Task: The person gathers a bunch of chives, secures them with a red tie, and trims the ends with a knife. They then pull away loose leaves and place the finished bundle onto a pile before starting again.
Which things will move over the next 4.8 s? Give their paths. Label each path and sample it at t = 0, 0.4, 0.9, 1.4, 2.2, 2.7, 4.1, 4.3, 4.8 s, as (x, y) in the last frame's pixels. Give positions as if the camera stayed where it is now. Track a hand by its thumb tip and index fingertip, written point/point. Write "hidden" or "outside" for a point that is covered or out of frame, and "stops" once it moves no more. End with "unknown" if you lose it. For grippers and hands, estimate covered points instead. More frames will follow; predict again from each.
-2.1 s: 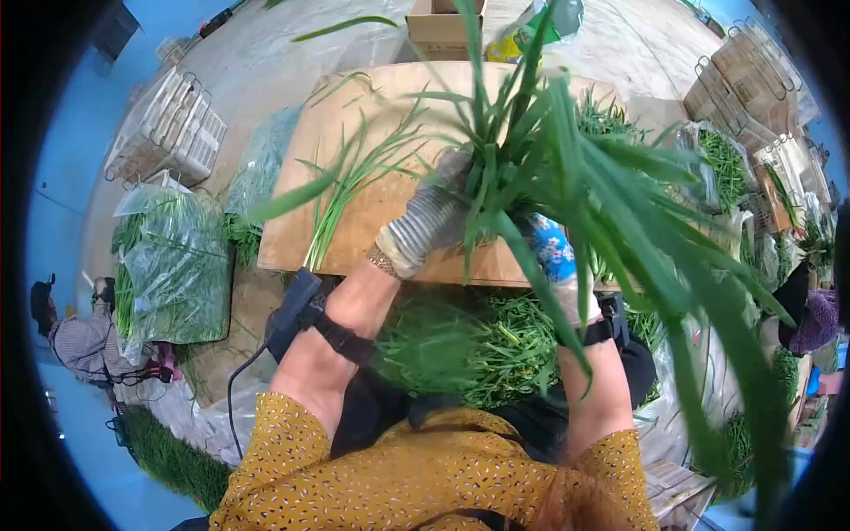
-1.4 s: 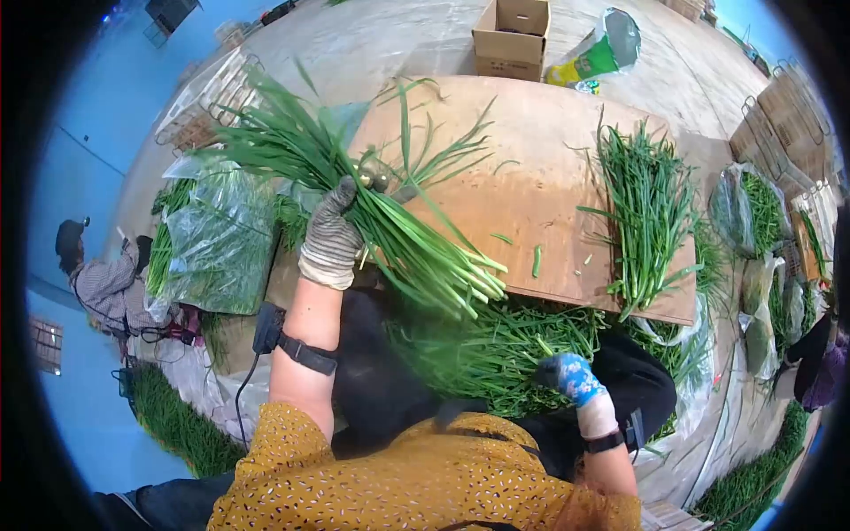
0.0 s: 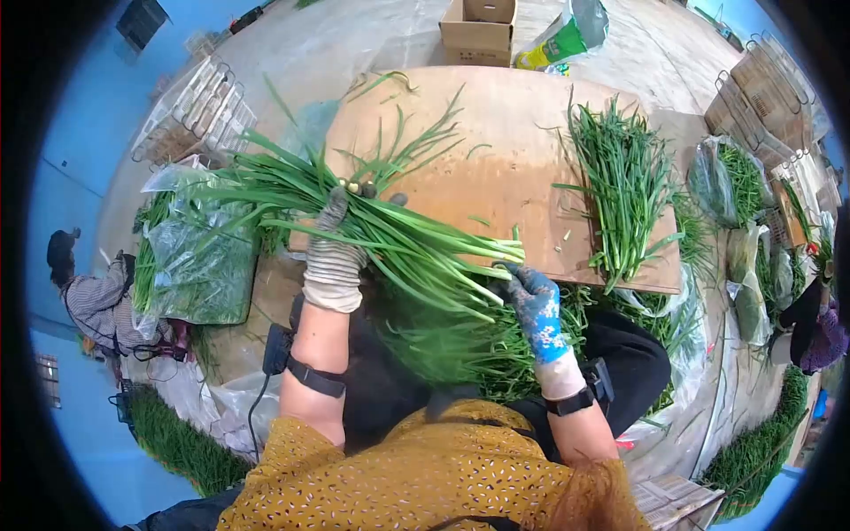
bunch of green chives: (369, 222) (361, 223) (378, 228) (357, 229) (354, 229) (370, 234) (386, 251) (385, 250) (398, 254)
left hand: (337, 188)/(347, 190) (340, 198)/(350, 195) (360, 202)/(369, 203) (325, 203)/(339, 198) (319, 209)/(338, 202) (336, 212)/(350, 212) (349, 220)/(367, 223) (364, 216)/(376, 219) (372, 223)/(383, 223)
right hand: (502, 284)/(500, 272) (511, 309)/(513, 278) (488, 279)/(505, 250) (531, 317)/(535, 291) (523, 348)/(518, 328) (496, 320)/(491, 322) (490, 308)/(487, 297) (499, 307)/(493, 304) (493, 297)/(480, 289)

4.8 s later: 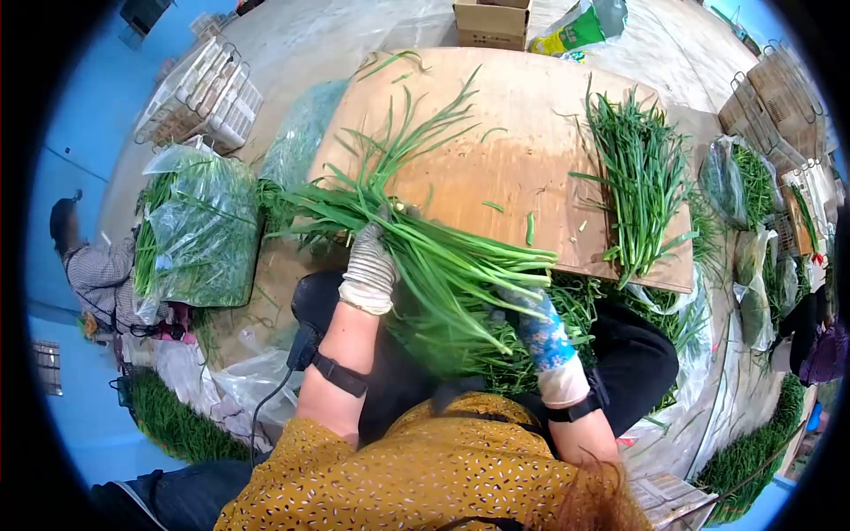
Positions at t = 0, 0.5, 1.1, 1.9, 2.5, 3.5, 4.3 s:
bunch of green chives: (409, 239) (403, 241) (396, 239) (388, 236) (398, 250) (327, 235) (378, 265)
left hand: (382, 206)/(394, 206) (368, 209)/(380, 210) (368, 208)/(378, 206) (355, 203)/(372, 202) (376, 226)/(390, 217) (301, 220)/(309, 214) (356, 252)/(361, 244)
right hand: (508, 289)/(494, 280) (598, 334)/(593, 337) (501, 292)/(499, 275) (514, 287)/(512, 274) (545, 318)/(545, 306) (588, 330)/(594, 317) (504, 281)/(496, 275)

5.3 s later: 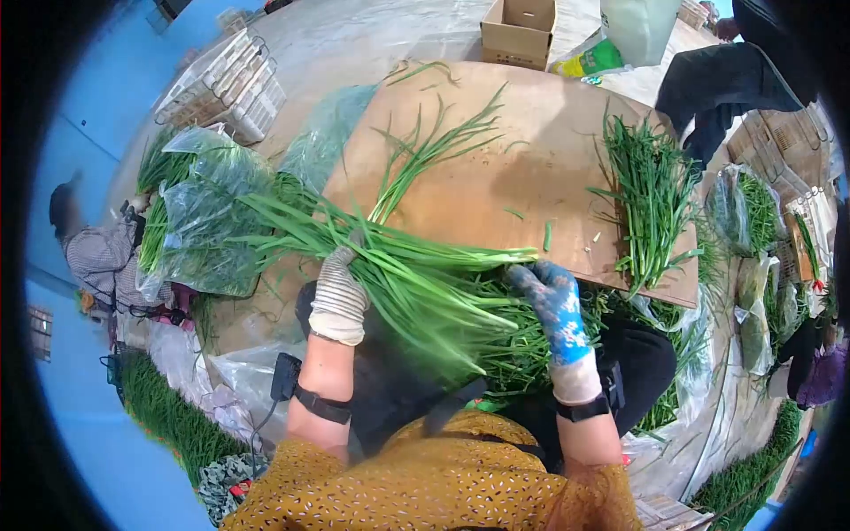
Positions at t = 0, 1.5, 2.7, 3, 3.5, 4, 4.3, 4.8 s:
bunch of green chives: (379, 256) (383, 270) (361, 276) (377, 279) (379, 264) (413, 263) (399, 256) (400, 255)
left hand: (354, 236)/(359, 229) (356, 248)/(368, 240) (345, 273)/(359, 262) (369, 275)/(386, 261) (359, 235)/(376, 234) (390, 241)/(399, 235) (370, 235)/(378, 230) (380, 235)/(389, 231)
right hand: (517, 275)/(516, 274) (504, 292)/(497, 281) (486, 315)/(484, 312) (539, 297)/(534, 290) (545, 317)/(557, 287) (563, 280)/(558, 276) (603, 280)/(607, 266) (536, 274)/(540, 275)

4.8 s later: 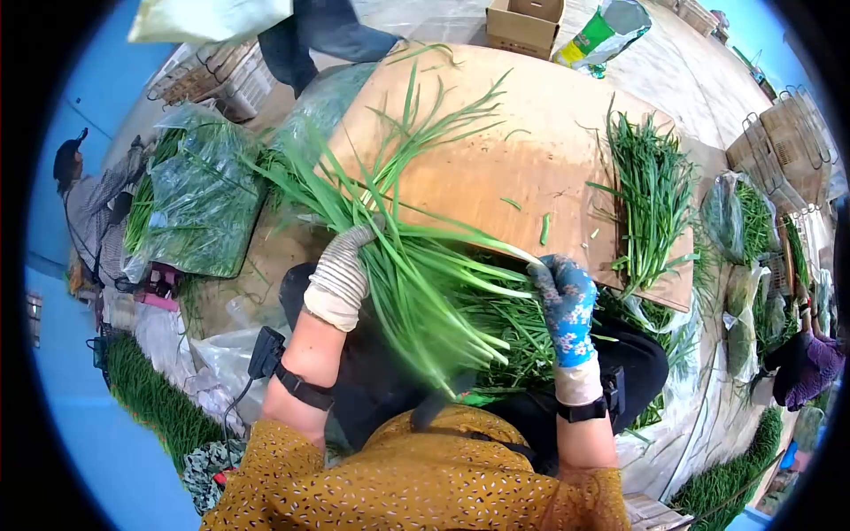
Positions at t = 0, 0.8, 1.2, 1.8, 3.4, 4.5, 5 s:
bunch of green chives: (392, 243) (378, 240) (383, 243) (391, 241) (490, 182) stops
left hand: (372, 221)/(381, 217) (355, 218)/(369, 212) (361, 217)/(374, 209) (371, 219)/(378, 212) (446, 260)/(452, 258) (483, 265)/(487, 267) (476, 274)/(468, 264)
right hand: (535, 270)/(539, 271) (518, 283)/(525, 272) (505, 291)/(506, 274) (527, 269)/(530, 269) (474, 273)/(486, 273) (476, 315)/(482, 312) (480, 251)/(496, 249)

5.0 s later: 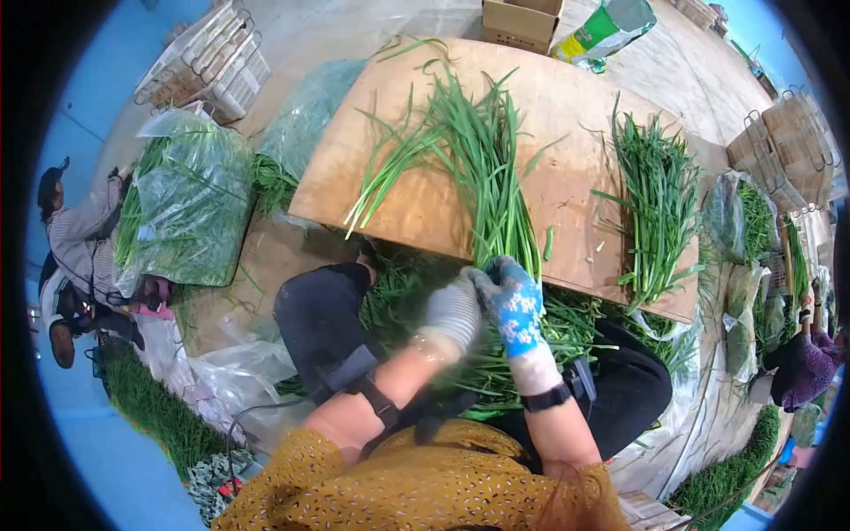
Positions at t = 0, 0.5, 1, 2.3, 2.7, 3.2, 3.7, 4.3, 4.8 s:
bunch of green chives: (489, 192) (497, 205) (506, 205) (452, 172) (405, 151) (358, 120) (395, 127) (478, 115) (478, 115)
thick bunch of green chives: (655, 207) (655, 207) (655, 207) (655, 207) (655, 207) (655, 207) (655, 207) (657, 210) (594, 182)
left hand: (475, 294)/(467, 284) (483, 276)/(488, 278) (499, 275)/(502, 283) (500, 286)/(505, 287) (426, 258)/(416, 253) (384, 170)/(371, 180) (395, 194)/(360, 170) (616, 200)/(611, 213) (621, 225)/(616, 221)
right hand: (480, 274)/(497, 271) (481, 337)/(483, 328) (534, 305)/(545, 296) (492, 289)/(517, 264) (450, 235)/(454, 229) (382, 197)/(411, 175) (484, 277)/(484, 257) (680, 233)/(670, 243) (575, 262)/(602, 232)

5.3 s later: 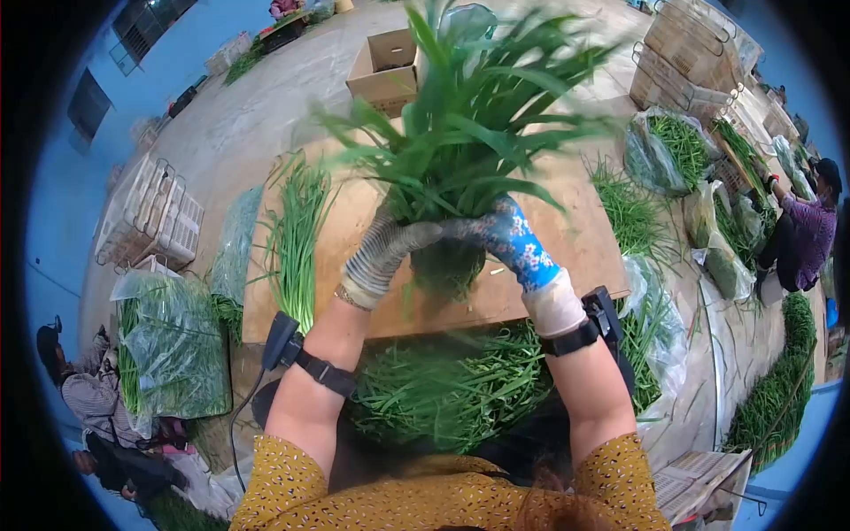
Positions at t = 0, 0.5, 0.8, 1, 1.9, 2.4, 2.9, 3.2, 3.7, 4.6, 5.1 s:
thick bunch of green chives: (445, 192) (378, 234) (284, 309) (256, 351) (237, 351) (214, 392) (224, 436) (257, 418) (285, 359) (306, 343) (295, 334)
left hand: (444, 229)/(434, 183) (415, 268)/(411, 215) (263, 298)/(276, 282) (212, 328)/(224, 329) (198, 341)/(202, 330) (236, 395)/(244, 378) (265, 443)/(247, 431) (228, 422)/(235, 401) (233, 356)/(253, 330) (261, 336)/(275, 323) (241, 330)/(261, 318)
right hand: (441, 225)/(455, 175) (398, 286)/(408, 259) (405, 375)/(387, 320) (436, 390)/(432, 377) (400, 376)/(391, 363) (358, 362)/(347, 357) (380, 322)/(374, 311) (441, 338)/(448, 331) (396, 385)/(400, 369) (401, 383)/(391, 362) (500, 395)/(507, 363)

